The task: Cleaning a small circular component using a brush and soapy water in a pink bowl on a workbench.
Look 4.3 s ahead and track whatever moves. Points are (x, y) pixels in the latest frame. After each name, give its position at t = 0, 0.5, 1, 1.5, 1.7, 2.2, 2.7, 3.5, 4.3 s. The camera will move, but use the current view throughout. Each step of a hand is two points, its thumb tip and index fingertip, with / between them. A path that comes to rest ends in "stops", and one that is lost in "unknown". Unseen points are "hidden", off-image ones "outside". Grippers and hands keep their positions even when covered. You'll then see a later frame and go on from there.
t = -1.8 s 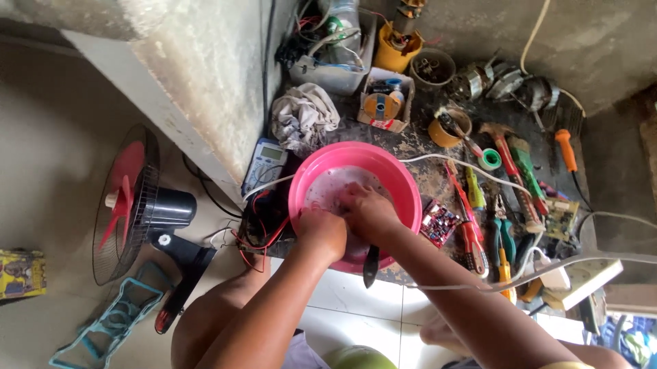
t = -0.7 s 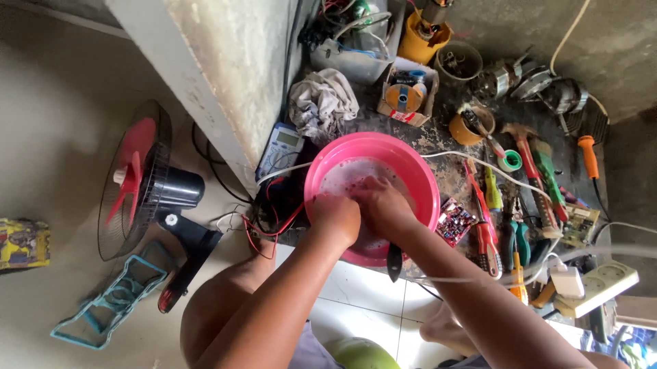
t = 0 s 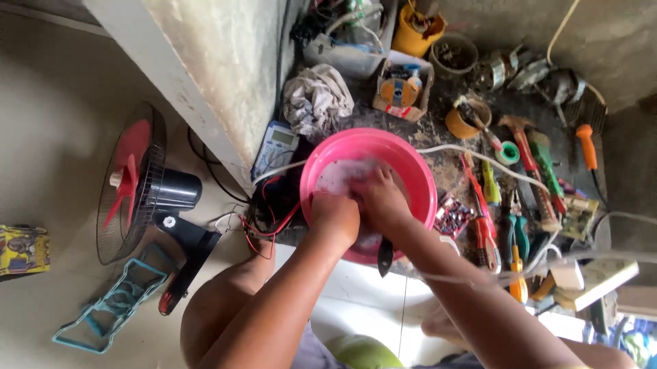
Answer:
right hand: (352, 199)/(350, 187) (362, 196)/(357, 185) (353, 189)/(353, 179) (358, 197)/(352, 188) (351, 186)/(352, 175) (350, 193)/(342, 191) (348, 194)/(344, 186) (347, 195)/(343, 175) (347, 191)/(345, 168)

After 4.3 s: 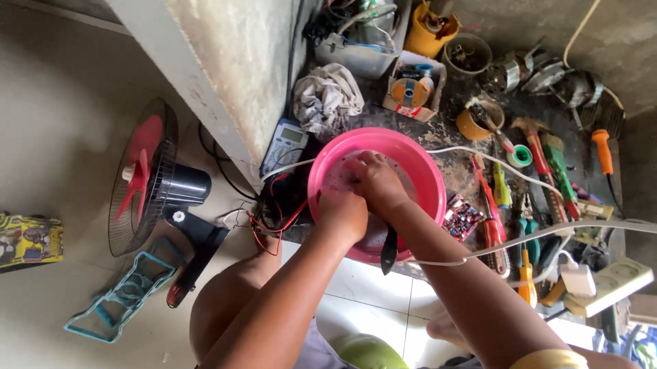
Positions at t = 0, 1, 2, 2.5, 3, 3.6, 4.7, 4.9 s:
right hand: (351, 190)/(349, 167) (359, 191)/(354, 177) (352, 202)/(351, 189) (369, 203)/(369, 191) (360, 192)/(362, 177) (362, 201)/(360, 194) (359, 201)/(351, 190) (364, 199)/(361, 179)

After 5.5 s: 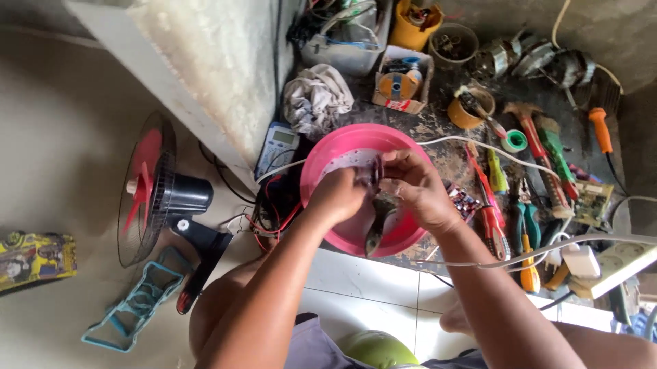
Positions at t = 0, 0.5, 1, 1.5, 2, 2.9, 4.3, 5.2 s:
small round metal component: (375, 173) (381, 164) (388, 166) (385, 167) (384, 166) (387, 168) (374, 191) (377, 187)
dark-handled paintbrush: (379, 220) (379, 220) (379, 220) (379, 220) (379, 220) (379, 220) (379, 220) (437, 142)
left hand: (362, 190)/(359, 189) (369, 167)/(368, 160) (377, 163)/(379, 156) (376, 161)/(376, 154) (376, 160)/(379, 150) (376, 167)/(380, 157) (350, 192)/(352, 193) (346, 195)/(351, 199)
right hand: (379, 188)/(383, 159) (399, 177)/(398, 167) (401, 173)/(396, 172) (395, 179)/(394, 177) (392, 181)/(391, 180) (404, 171)/(395, 182) (384, 209)/(373, 173) (403, 164)/(398, 163)

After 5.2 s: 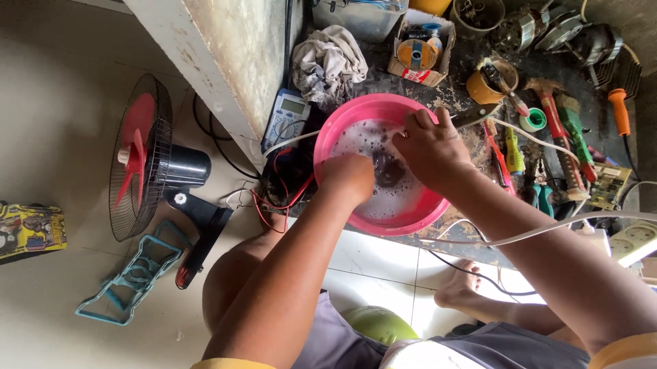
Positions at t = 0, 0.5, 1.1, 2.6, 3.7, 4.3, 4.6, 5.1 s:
dark-handled paintbrush: (464, 121) (410, 116) stops
left hand: (351, 176)/(356, 180) (356, 175)/(360, 179) (357, 172)/(357, 172) (356, 188)/(355, 189) (358, 196)/(356, 195) (359, 187)/(359, 181) (360, 180)/(359, 151) (360, 181)/(366, 133)
right hand: (412, 144)/(408, 143) (369, 183)/(370, 182) (370, 186)/(373, 172) (361, 176)/(359, 166) (372, 172)/(372, 167) (379, 183)/(378, 171) (381, 188)/(376, 176) (378, 174)/(374, 163)

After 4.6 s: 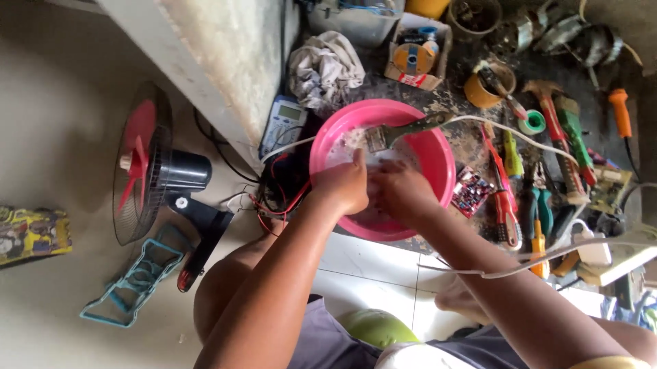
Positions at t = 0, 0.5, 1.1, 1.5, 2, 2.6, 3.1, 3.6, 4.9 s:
left hand: (354, 185)/(353, 155) (354, 186)/(360, 137) (352, 187)/(358, 139) (352, 189)/(359, 141) (355, 194)/(362, 144) (353, 193)/(360, 146) (354, 191)/(361, 147) (354, 194)/(361, 146) (354, 184)/(353, 186)
right hand: (376, 191)/(371, 179) (373, 178)/(369, 167) (372, 186)/(365, 174) (379, 188)/(371, 179) (376, 178)/(373, 170) (373, 196)/(369, 181) (374, 177)/(376, 166) (371, 190)/(372, 176) (389, 185)/(387, 179)

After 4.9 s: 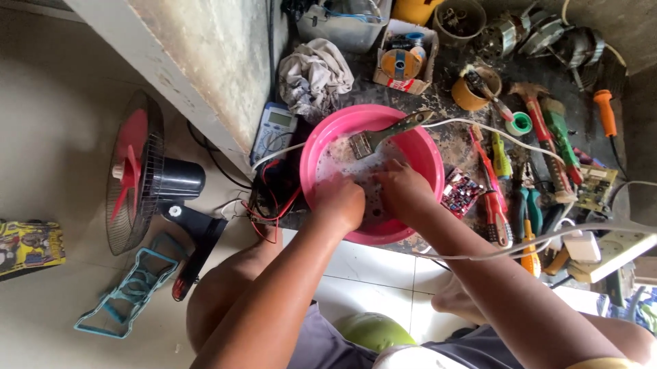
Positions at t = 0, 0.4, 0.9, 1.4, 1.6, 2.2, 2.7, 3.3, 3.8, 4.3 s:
left hand: (352, 190)/(351, 192) (353, 199)/(352, 202) (353, 199)/(351, 204) (351, 201)/(351, 206) (354, 201)/(354, 210) (353, 203)/(353, 210) (356, 202)/(355, 206) (356, 203)/(354, 212) (355, 200)/(354, 208) (356, 195)/(354, 206)
right hand: (386, 191)/(384, 185) (374, 184)/(373, 177) (373, 181)/(371, 172) (371, 195)/(373, 185) (373, 183)/(376, 175) (377, 197)/(376, 184) (371, 180)/(373, 175) (376, 185)/(376, 172) (377, 187)/(374, 177) (381, 193)/(378, 185)

